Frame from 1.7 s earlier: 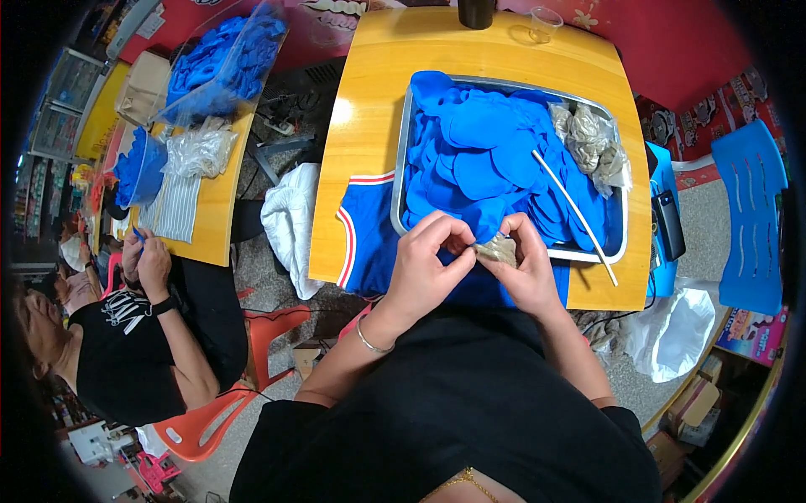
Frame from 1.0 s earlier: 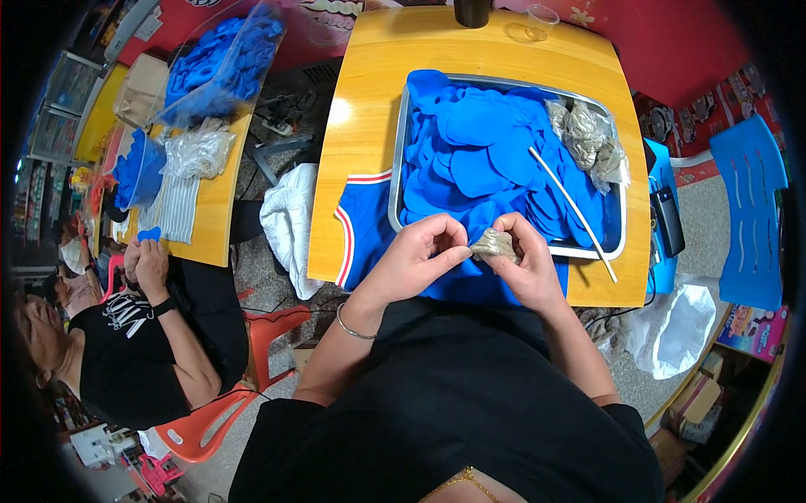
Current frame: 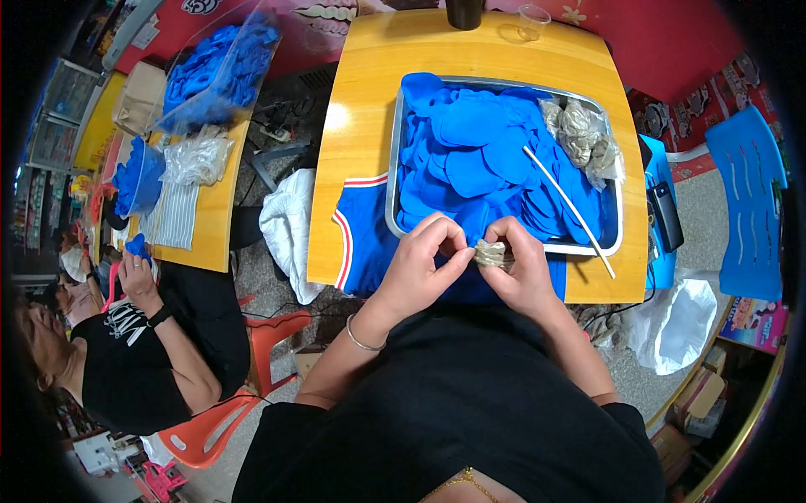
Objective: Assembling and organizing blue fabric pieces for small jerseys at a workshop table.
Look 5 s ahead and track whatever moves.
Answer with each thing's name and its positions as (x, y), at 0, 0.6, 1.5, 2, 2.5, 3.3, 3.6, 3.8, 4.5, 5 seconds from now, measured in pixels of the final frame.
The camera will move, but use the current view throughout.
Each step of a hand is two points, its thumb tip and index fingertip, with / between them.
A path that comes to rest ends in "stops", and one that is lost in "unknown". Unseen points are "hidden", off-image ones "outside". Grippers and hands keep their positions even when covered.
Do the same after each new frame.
blue fabric piece: (474, 229) (469, 223) (468, 225) (467, 225) (468, 224) (465, 222) (463, 218) (463, 218) (454, 224) (457, 223)
left hand: (475, 251)/(463, 244) (474, 252)/(467, 246) (472, 255)/(467, 243) (468, 245)/(460, 234) (472, 252)/(461, 248) (461, 247)/(455, 238) (459, 244)/(453, 239) (464, 249)/(456, 242) stops
right hand: (485, 256)/(494, 239) (485, 247)/(493, 237) (486, 243)/(495, 229) (480, 250)/(490, 227) (480, 245)/(493, 232) (476, 246)/(491, 225) (477, 244)/(489, 224) (478, 240)/(490, 222) (479, 247)/(482, 230) (481, 246)/(489, 235)

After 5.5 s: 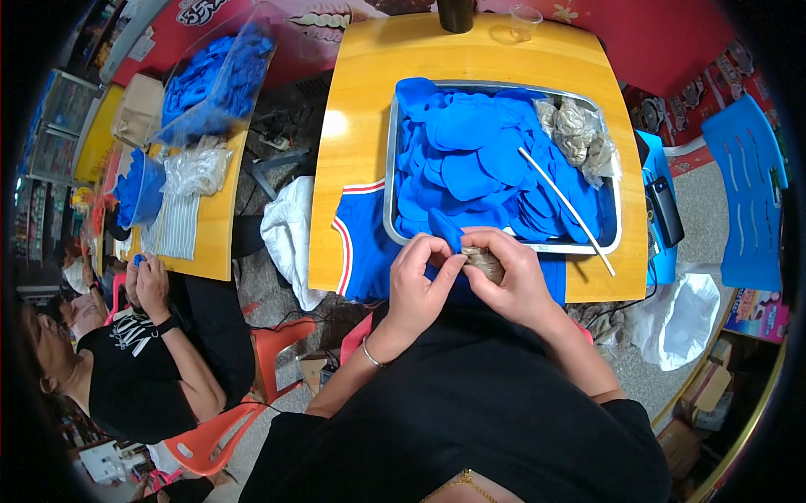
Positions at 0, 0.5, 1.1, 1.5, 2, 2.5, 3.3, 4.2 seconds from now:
small plastic packet of beige filling: (484, 262) (495, 261) (494, 252) (491, 253) (491, 253) (467, 265) (503, 299) (506, 289)
blue fabric piece: (446, 233) (452, 238) (452, 237) (452, 234) (454, 235) (443, 260) (482, 287) (476, 284)
left hand: (463, 254)/(453, 253) (464, 255)/(455, 251) (451, 233)/(457, 216) (450, 229)/(465, 216) (459, 237)/(461, 220) (436, 220)/(453, 214) (472, 291)/(473, 277) (472, 279)/(472, 274)
right hand: (477, 263)/(475, 238) (480, 253)/(477, 235) (480, 250)/(488, 230) (475, 250)/(479, 235) (474, 246)/(489, 238) (469, 278)/(463, 236) (500, 296)/(500, 281) (509, 300)/(501, 279)

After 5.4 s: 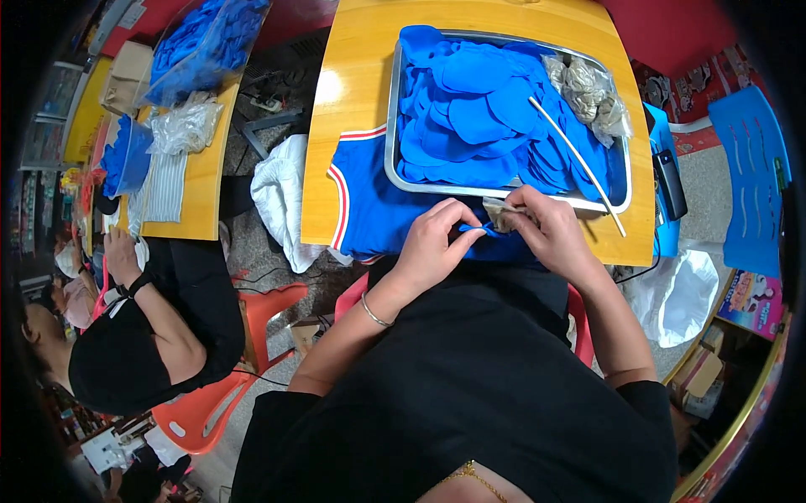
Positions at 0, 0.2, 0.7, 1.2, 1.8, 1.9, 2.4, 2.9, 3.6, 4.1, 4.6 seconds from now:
small plastic packet of beige filling: (500, 213) (499, 232) (492, 233) (501, 238) (493, 241) (496, 241) (500, 231) (503, 232) (513, 235) (514, 225) hidden
blue fabric piece: (476, 230) (468, 231) (469, 228) (471, 227) (473, 228) (475, 228) (478, 225) (483, 227) (478, 230) (484, 223) (515, 230)
left hand: (482, 230)/(475, 223) (481, 230)/(476, 222) (478, 229)/(477, 222) (478, 229)/(478, 222) (482, 230)/(480, 224) (482, 231)/(480, 225) (489, 228)/(483, 224) (493, 232)/(489, 226) (492, 230)/(487, 225) (492, 223)/(493, 214) (511, 232)/(509, 224)
right hand: (512, 221)/(511, 209) (505, 232)/(506, 221) (506, 233)/(504, 222) (517, 240)/(516, 230) (505, 241)/(518, 237) (505, 241)/(520, 237) (514, 236)/(523, 234) (518, 231)/(528, 234) (522, 243)/(512, 223) (524, 232)/(516, 215) (531, 226)/(530, 220)

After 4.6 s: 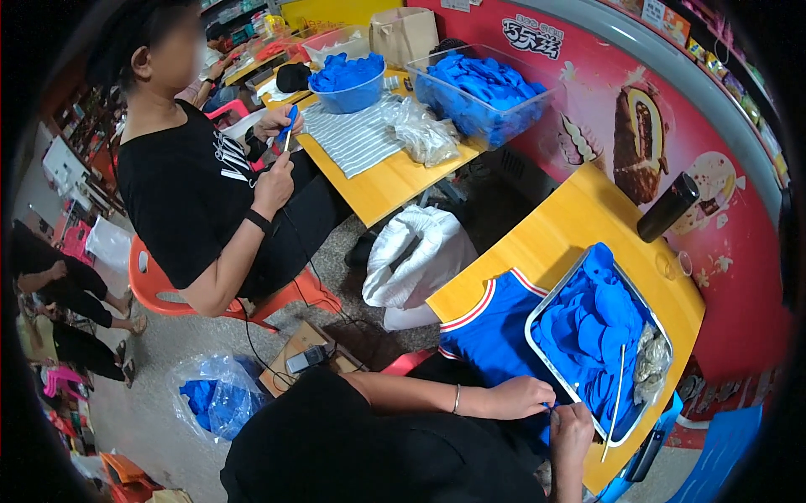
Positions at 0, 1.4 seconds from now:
blue fabric piece: (550, 407) (541, 394)

